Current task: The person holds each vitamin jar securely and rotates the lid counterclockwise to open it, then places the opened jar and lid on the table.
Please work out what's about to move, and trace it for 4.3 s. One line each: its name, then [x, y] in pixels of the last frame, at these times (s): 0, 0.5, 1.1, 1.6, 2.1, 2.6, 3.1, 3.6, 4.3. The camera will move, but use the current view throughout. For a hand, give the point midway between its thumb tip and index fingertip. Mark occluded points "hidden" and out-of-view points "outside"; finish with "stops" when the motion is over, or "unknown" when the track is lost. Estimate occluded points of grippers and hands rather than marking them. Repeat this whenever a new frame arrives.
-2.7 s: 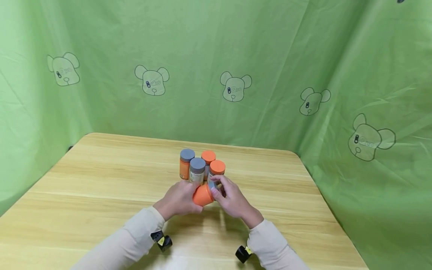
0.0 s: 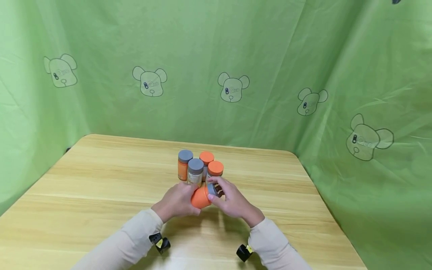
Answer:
orange vitamin jar: [200, 197] [200, 198] [201, 198] [201, 199] [201, 199] [200, 198] [197, 197] [188, 188] [170, 179]
gray jar lid with orange and white inside: [211, 191] [211, 192] [211, 192] [212, 192] [214, 193] [215, 192] [221, 189] [232, 190] [247, 190]
left hand: [211, 201] [211, 201] [211, 201] [211, 202] [211, 201] [210, 201] [209, 197] [200, 192] [186, 180]
right hand: [218, 186] [217, 187] [218, 188] [217, 189] [219, 191] [220, 190] [226, 187] [241, 190] [258, 195]

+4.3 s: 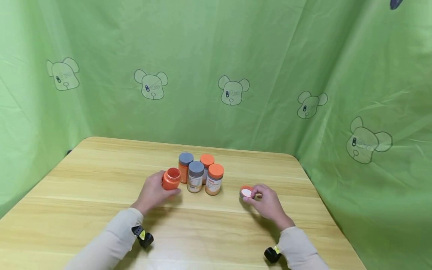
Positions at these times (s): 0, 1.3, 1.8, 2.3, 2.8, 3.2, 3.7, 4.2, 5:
orange vitamin jar: [171, 181] [159, 181] stops
gray jar lid with orange and white inside: [247, 193] [253, 199] [253, 200] [253, 200] [256, 200] stops
left hand: [187, 182] [174, 181] [174, 182] [173, 179] [175, 167] [193, 166] [205, 181] [208, 186] [207, 188]
right hand: [258, 197] [265, 204] [265, 205] [264, 204] [257, 183] [242, 175] [231, 173] stops

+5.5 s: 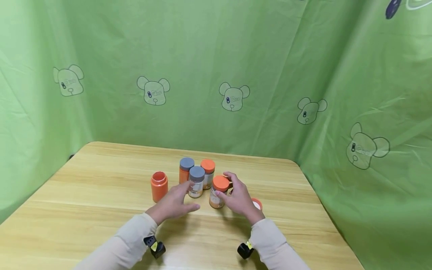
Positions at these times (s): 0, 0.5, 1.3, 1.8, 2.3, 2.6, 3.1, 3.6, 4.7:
white-labeled vitamin jar with orange lid: [219, 192] [218, 195] [215, 197] [213, 197] [211, 197] [210, 198] [212, 201] stops
right hand: [230, 182] [230, 183] [227, 186] [224, 189] [222, 190] [221, 191] [221, 193] stops

